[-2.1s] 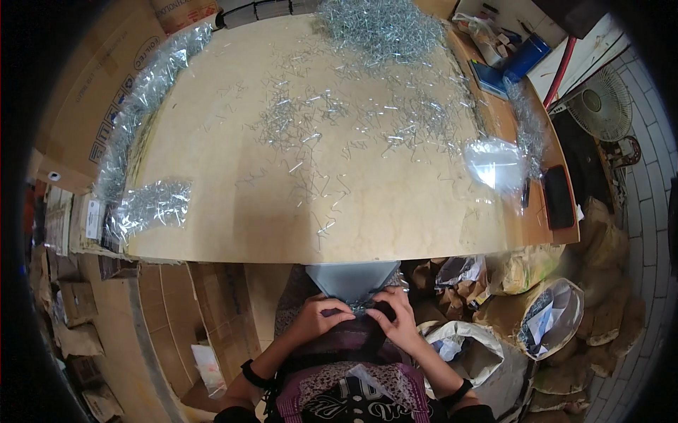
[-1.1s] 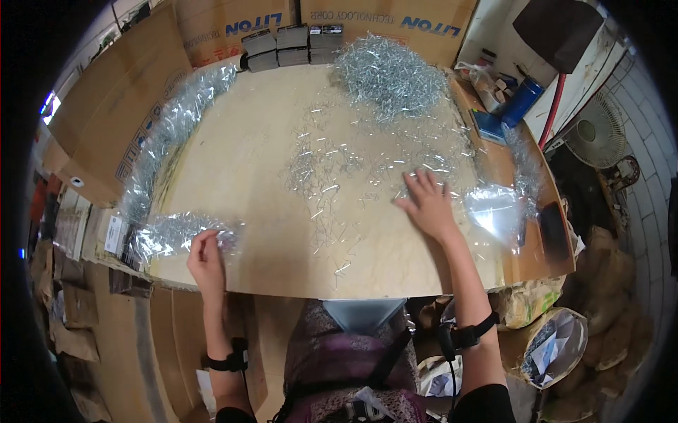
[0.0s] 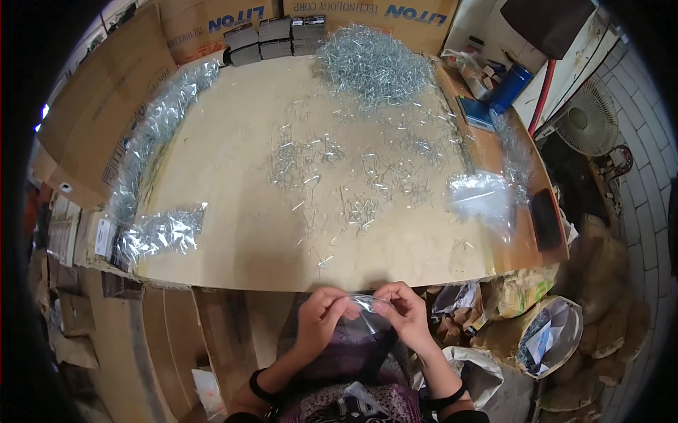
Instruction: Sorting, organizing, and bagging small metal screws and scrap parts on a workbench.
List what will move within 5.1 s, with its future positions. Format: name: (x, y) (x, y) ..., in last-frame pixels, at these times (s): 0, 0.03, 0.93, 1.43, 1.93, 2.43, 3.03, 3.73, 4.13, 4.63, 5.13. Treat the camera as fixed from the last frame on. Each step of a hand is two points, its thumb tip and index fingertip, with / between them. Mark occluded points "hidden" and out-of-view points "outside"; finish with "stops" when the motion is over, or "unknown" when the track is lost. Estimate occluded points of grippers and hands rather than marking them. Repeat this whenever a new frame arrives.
small clear plastic bag: (362, 312) (363, 312) (357, 340) (353, 338) (349, 337) (356, 337) stops
bunch of loose metal pins: (360, 210) (360, 210) (360, 210) (360, 210) (340, 218) (355, 263) (353, 279) (351, 276) (351, 276) (351, 276) hidden
left hand: (348, 300)/(346, 291) (347, 301)/(345, 291) (349, 338)/(342, 341) (334, 336)/(334, 333) (348, 339)/(348, 334) (347, 339)/(347, 334) (350, 351)/(348, 344) (348, 344)/(347, 340) stops
right hand: (371, 308)/(377, 289) (371, 309)/(377, 289) (366, 335)/(366, 336) (374, 317)/(383, 312) (313, 237)/(312, 211) (390, 227)/(377, 206) (337, 325)/(347, 286) (411, 264)/(408, 240) (431, 284)/(432, 278) (388, 295)/(388, 265) (381, 315)/(371, 297)

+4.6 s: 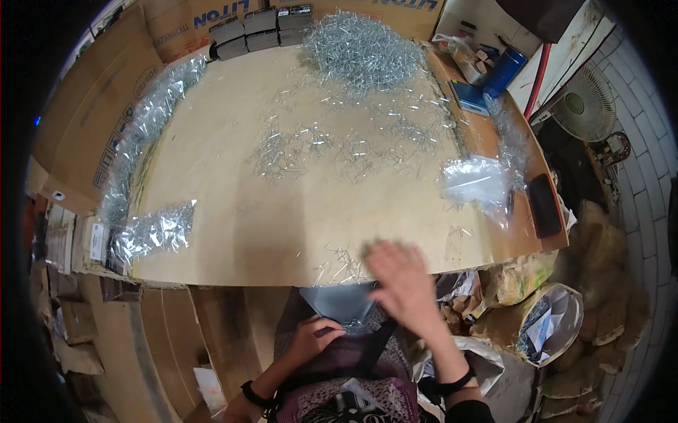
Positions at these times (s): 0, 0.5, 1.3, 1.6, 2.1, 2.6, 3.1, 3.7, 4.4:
small clear plastic bag: (354, 330) (356, 328) (352, 340) (296, 290) (186, 214) (195, 217) stops
small clear plastic bag: hidden hidden hidden hidden hidden (418, 252) (356, 290) (357, 319) (351, 327)
left hand: (344, 334)/(341, 329) (346, 335)/(344, 330) (348, 346)/(350, 336) (297, 290)/(293, 277) (200, 234)/(179, 220) (337, 296)/(332, 269) (346, 295)/(345, 293) (347, 312)/(346, 307) (336, 329)/(330, 323)
right hand: (386, 286)/(385, 255) (380, 306)/(368, 289) (365, 343)/(353, 337) (403, 286)/(407, 269) (481, 203)/(482, 197) (439, 251)/(431, 254) (384, 294)/(377, 285) (373, 314)/(372, 311) (365, 326)/(368, 321)

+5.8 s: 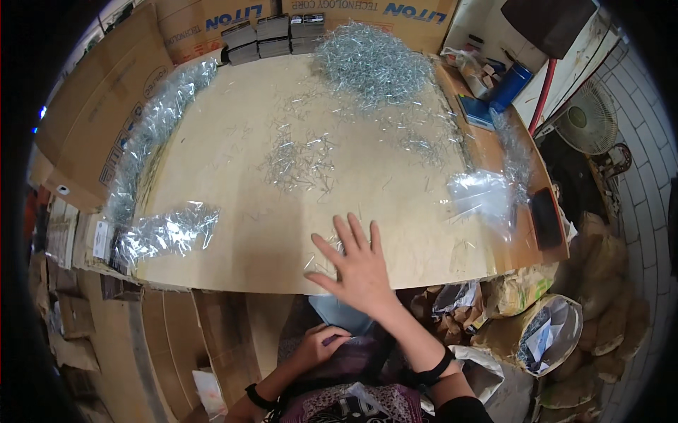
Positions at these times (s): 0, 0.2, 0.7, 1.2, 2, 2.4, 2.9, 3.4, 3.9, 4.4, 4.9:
small clear plastic bag: (358, 338) (358, 339) (359, 340) (361, 339) (358, 339) (356, 339) (356, 340) (350, 349) (237, 239) (201, 222) (206, 223)
bunch of loose metal pins: (347, 259) (347, 288) hidden hidden hidden hidden hidden hidden hidden hidden hidden
bunch of loose metal pins: (300, 162) (300, 162) (300, 162) (300, 162) (300, 162) (300, 162) (300, 162) (300, 162) (305, 159) (343, 187) (343, 187)
left hand: (346, 341)/(345, 336) (348, 346)/(346, 339) (349, 352)/(346, 346) (349, 343)/(346, 338) (351, 343)/(346, 337) (350, 346)/(346, 341) (350, 346)/(347, 342) (337, 344)/(341, 329) (246, 237)/(234, 225) (198, 224)/(178, 211) (321, 286)/(316, 262)
right hand: (323, 266)/(327, 235) (332, 302)/(327, 280) (376, 318)/(358, 304) (393, 198)/(411, 172) (345, 328)/(336, 311) (368, 343)/(365, 333) (364, 344)/(365, 330) (366, 344)/(361, 341) (294, 203)/(292, 173) (404, 207)/(412, 180) (416, 268)/(411, 267)

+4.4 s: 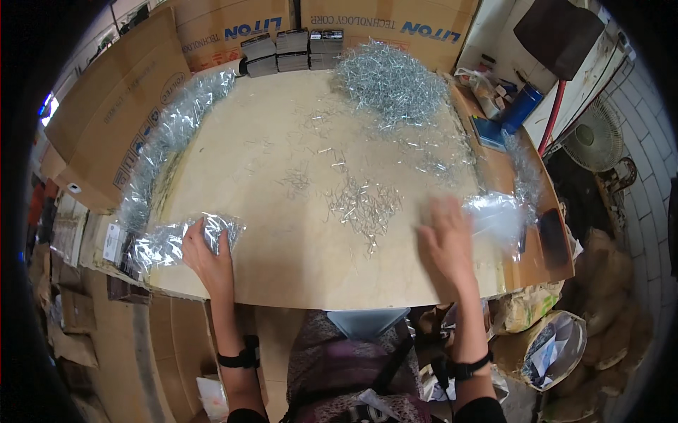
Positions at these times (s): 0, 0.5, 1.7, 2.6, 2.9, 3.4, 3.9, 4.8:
small clear plastic bag: hidden (425, 281) (368, 320) (374, 358) (365, 350) (369, 350) (369, 351) hidden
bunch of loose metal pins: (363, 204) (363, 204) (363, 204) (363, 204) (363, 204) (370, 208) (378, 279) (362, 305)
left hand: (221, 233)/(201, 219) (345, 301)/(342, 279) (365, 333)/(350, 319) (365, 355)/(362, 358) (350, 346)/(348, 340) (360, 351)/(360, 341) (358, 350)/(359, 344) (364, 362)/(363, 356)
right hand: (425, 228)/(434, 201) (437, 287)/(431, 285) (372, 339)/(375, 328) (380, 350)/(383, 357) (379, 345)/(386, 339) (355, 252)/(364, 216) (398, 243)/(389, 222) (351, 329)/(348, 305)

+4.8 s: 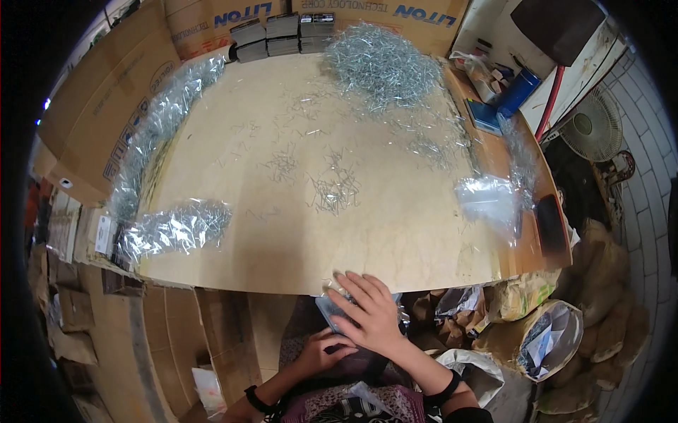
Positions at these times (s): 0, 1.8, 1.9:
right hand: (337, 316)/(332, 291) (451, 278)/(453, 265) (461, 275)/(463, 263)

